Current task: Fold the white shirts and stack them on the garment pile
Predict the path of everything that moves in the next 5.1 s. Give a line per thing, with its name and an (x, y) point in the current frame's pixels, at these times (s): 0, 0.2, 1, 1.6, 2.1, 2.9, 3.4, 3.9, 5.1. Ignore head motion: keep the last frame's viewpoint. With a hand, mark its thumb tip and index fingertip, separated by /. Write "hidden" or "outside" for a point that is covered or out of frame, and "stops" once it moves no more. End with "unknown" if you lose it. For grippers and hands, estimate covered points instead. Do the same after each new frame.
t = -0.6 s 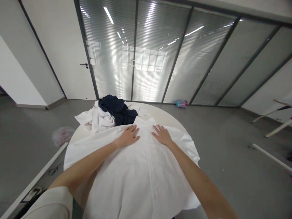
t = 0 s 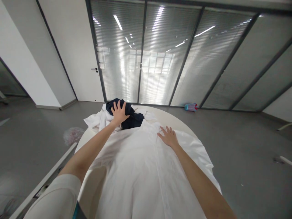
navy short-sleeved button shirt: (127, 116) (125, 115) (129, 123) (131, 128) (127, 112) (139, 164) (152, 169) (158, 171) (154, 158)
left hand: (128, 115)/(126, 104) (123, 111)/(122, 107) (135, 147)/(137, 142) (125, 120)/(119, 109) (117, 93)/(115, 88) (129, 139)/(128, 132) (154, 159)/(160, 138) (136, 145)/(141, 143) (135, 134)/(131, 138)

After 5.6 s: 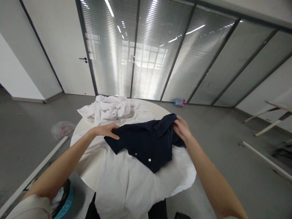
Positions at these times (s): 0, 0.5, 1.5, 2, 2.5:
navy short-sleeved button shirt: (147, 141) (157, 141) (197, 97) (240, 62) (150, 150)
left hand: (121, 137)/(124, 135) (151, 117)/(152, 105) (163, 78)/(161, 79) unknown
right hand: (173, 120)/(175, 118) (154, 118)/(155, 113) (270, 54)/(271, 51) unknown

